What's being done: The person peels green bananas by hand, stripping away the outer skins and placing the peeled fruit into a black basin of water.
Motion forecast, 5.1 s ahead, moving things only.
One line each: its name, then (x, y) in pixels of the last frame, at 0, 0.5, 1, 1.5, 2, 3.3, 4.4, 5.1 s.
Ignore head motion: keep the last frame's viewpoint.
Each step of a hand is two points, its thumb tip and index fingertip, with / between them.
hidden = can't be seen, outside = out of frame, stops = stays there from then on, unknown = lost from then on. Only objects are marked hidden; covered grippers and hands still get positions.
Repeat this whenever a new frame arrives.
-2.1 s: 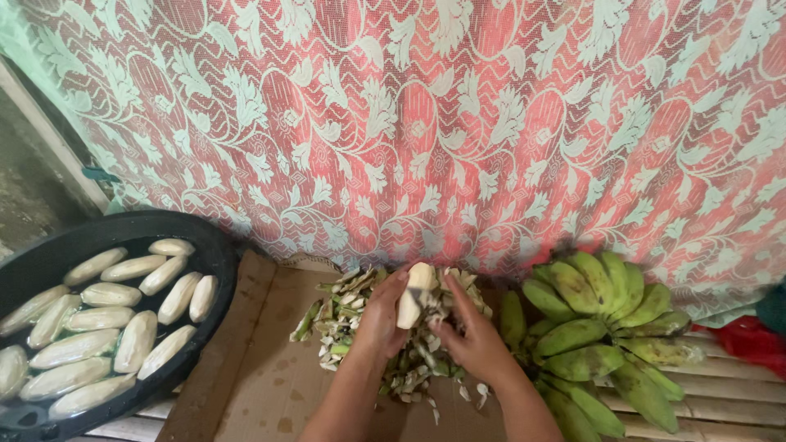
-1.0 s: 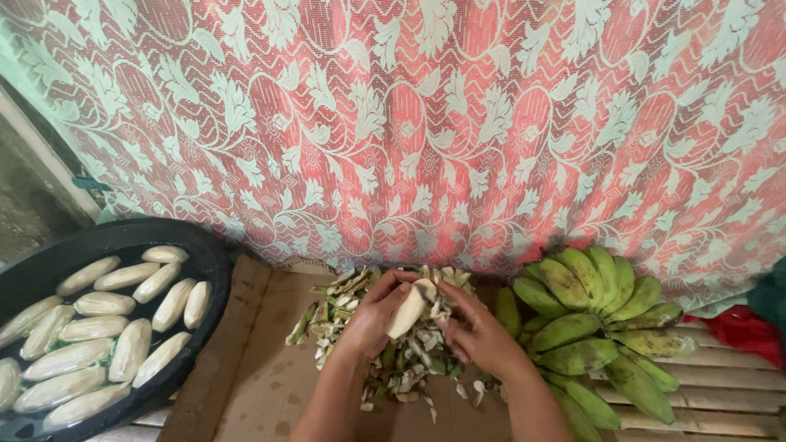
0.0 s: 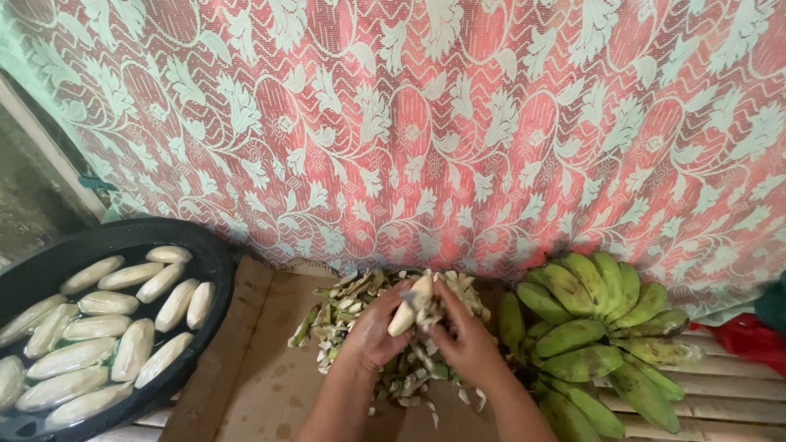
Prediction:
peeled pale banana: (410, 306) (410, 310) (407, 298) (411, 303) (400, 296) (410, 313) (406, 317) (401, 321)
yellow-handled knife: (435, 317) (445, 307) (421, 330) (428, 320) (411, 332) (442, 313) (456, 340) (450, 339)
left hand: (404, 282)/(423, 280) (409, 289)/(426, 284) (400, 279)/(422, 281) (403, 282)/(418, 276) (393, 278)/(411, 271) (410, 292)/(425, 281) (411, 302)/(413, 295) (412, 315)/(407, 306)
right hand: (427, 325)/(439, 275) (441, 318)/(450, 276) (418, 338)/(441, 278) (424, 333)/(448, 275) (412, 346)/(432, 284) (433, 327)/(436, 280) (446, 331)/(434, 299) (437, 336)/(429, 306)

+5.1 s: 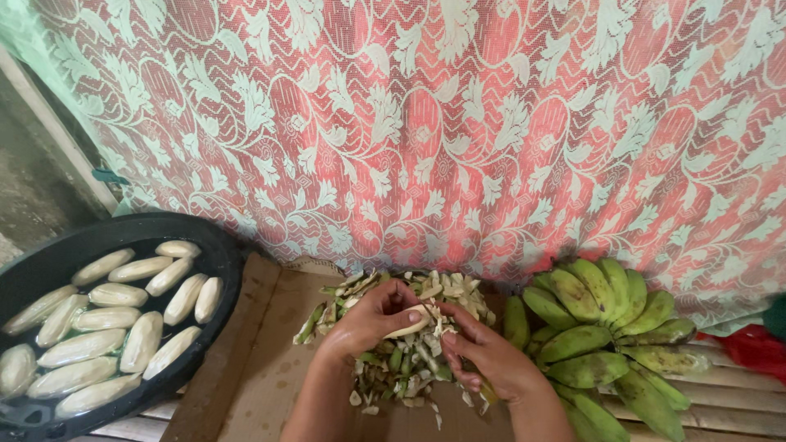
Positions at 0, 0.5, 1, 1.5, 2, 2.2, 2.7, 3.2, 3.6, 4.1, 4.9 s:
peeled pale banana: (408, 322) (391, 288) (400, 284) (408, 288) (410, 288) (409, 288) (408, 289) (388, 288) (406, 294) (414, 301) (419, 308)
yellow-handled knife: (457, 341) (465, 337) (414, 323) (430, 318) (450, 325) (430, 320) (450, 321) (419, 332) (426, 329) (460, 312) (462, 315)
left hand: (419, 316)/(414, 307) (378, 267)/(392, 259) (386, 275)/(389, 268) (395, 280)/(395, 273) (398, 281)/(394, 275) (396, 281)/(393, 275) (396, 280)/(393, 272) (366, 267)/(393, 268) (393, 273)/(416, 273) (404, 277)/(425, 276) (411, 280)/(425, 279)
right hand: (444, 338)/(436, 308) (459, 307)/(443, 297) (409, 331)/(434, 291) (423, 320)/(439, 291) (446, 308)/(453, 286) (427, 318)/(440, 286) (450, 305)/(448, 293) (412, 341)/(427, 288) (424, 339)/(444, 284) (444, 314)/(472, 268) (450, 316)/(472, 275)

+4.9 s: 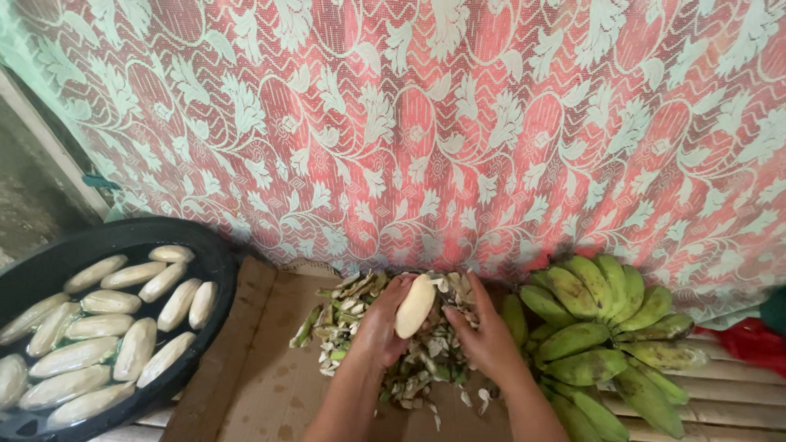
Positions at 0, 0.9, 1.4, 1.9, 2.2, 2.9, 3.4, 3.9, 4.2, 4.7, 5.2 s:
peeled pale banana: (415, 306) (394, 296) (398, 295) (409, 298) (416, 299) (421, 300) (424, 314) (408, 298) stops
yellow-handled knife: (459, 312) (416, 334) (430, 317) (425, 330) (433, 332) (438, 330) (469, 309) (432, 328) (437, 332) (448, 309) (442, 321)
left hand: (407, 278)/(421, 276) (382, 269)/(403, 279) (388, 269)/(404, 266) (396, 274)/(422, 281) (404, 277)/(426, 280) (413, 279)/(428, 274) (419, 282)/(434, 285) (397, 272)/(421, 278) stops
right hand: (447, 313)/(468, 272) (405, 345)/(417, 285) (422, 335)/(439, 283) (412, 339)/(433, 281) (424, 336)/(447, 279) (431, 335)/(449, 280) (459, 310)/(460, 282) (420, 336)/(440, 281) (430, 336)/(447, 280) (436, 323)/(458, 273) (432, 332)/(452, 277)

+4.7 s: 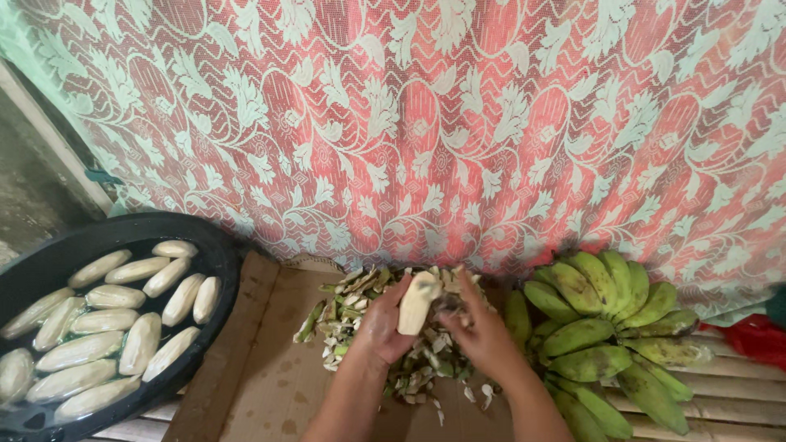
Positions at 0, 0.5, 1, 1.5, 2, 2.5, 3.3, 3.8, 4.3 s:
peeled pale banana: (416, 303) (413, 300) (417, 307) (237, 235) (162, 314) stops
yellow-handled knife: (451, 308) (445, 320) (449, 313) (450, 317) (516, 306) (580, 296) (582, 294) (550, 289) (444, 332)
single green banana: (517, 318) (517, 318) (517, 318) (517, 318) (517, 318) (521, 310) (511, 331) (414, 288) (414, 304)
left hand: (407, 277)/(430, 281) (402, 276)/(426, 278) (410, 278)/(432, 281) (250, 232)/(236, 225) (504, 264)/(511, 255) (536, 323)/(508, 283) (531, 347)/(503, 315) (400, 292)/(380, 291) (405, 297)/(410, 287)
right hand: (439, 322)/(461, 272) (434, 331)/(455, 276) (439, 325)/(448, 281) (435, 314)/(445, 283) (464, 315)/(468, 291) (568, 298)/(585, 284) (568, 299)/(598, 284) (535, 293)/(560, 271) (432, 320)/(432, 303)

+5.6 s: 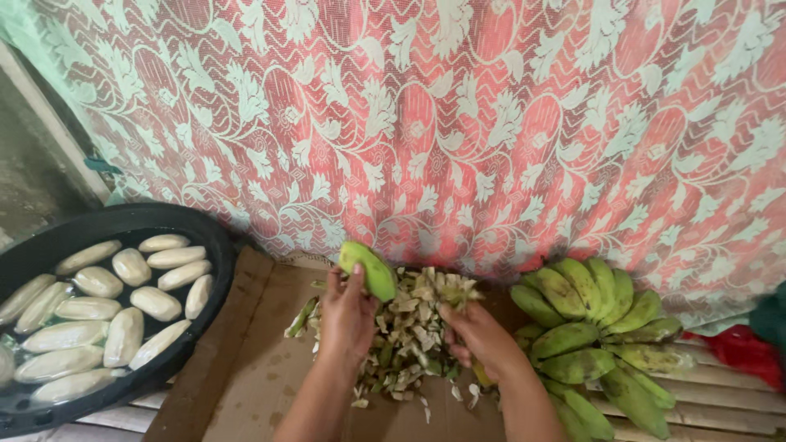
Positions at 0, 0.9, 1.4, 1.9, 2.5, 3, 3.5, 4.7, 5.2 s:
yellow-handled knife: (457, 329) (432, 312) (473, 328) (430, 343) (433, 334) (431, 338) (437, 343) (442, 340) (446, 336)
single green banana: (367, 271) (407, 287) (406, 278) (386, 275) (393, 281) (398, 283) (406, 290) stops
left hand: (352, 266)/(347, 256) (401, 275)/(416, 284) (390, 265)/(406, 256) (367, 263)/(388, 259) (378, 270)/(387, 260) (394, 269)/(401, 258) (395, 275)/(400, 259) (424, 300)/(411, 265) (413, 290)/(408, 256)
right hand: (447, 303)/(452, 311) (426, 309)/(443, 278) (469, 289)/(461, 281) (422, 321)/(421, 288) (427, 312)/(428, 289) (421, 316)/(422, 289) (428, 317)/(424, 287) (439, 308)/(431, 290) (442, 310)/(436, 289)

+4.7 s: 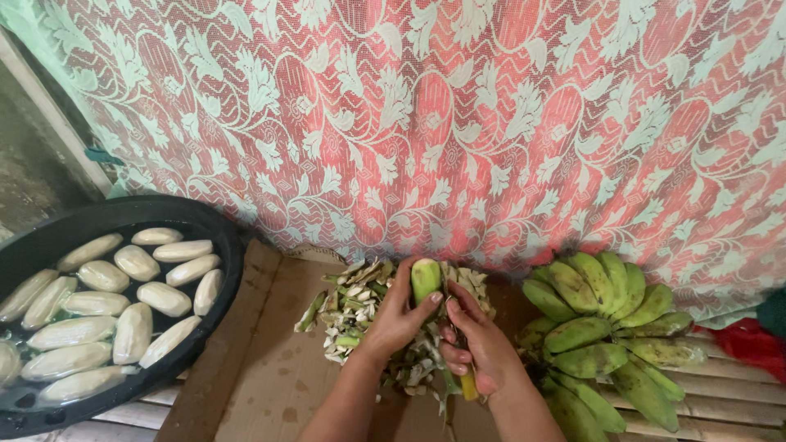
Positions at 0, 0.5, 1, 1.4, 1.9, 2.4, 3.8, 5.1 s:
yellow-handled knife: (457, 336) (461, 333) (457, 330) (472, 334) (450, 326) (443, 311) (461, 333) (463, 325)
single green banana: (426, 285) (424, 283) (430, 282) (432, 287) (404, 268) (417, 275) (429, 277) (436, 280)
left hand: (439, 297)/(425, 261) (427, 286)/(421, 252) (440, 295)/(424, 252) (436, 297)/(432, 259) (380, 257)/(401, 243) (400, 262)/(422, 255) (431, 283)/(421, 245) (443, 294)/(435, 257)
right hand: (454, 304)/(445, 285) (457, 306)/(449, 285) (449, 307)/(453, 282) (470, 302)/(459, 282) (439, 321)/(456, 274) (430, 316)/(439, 279) (451, 303)/(448, 283) (460, 301)/(462, 278)

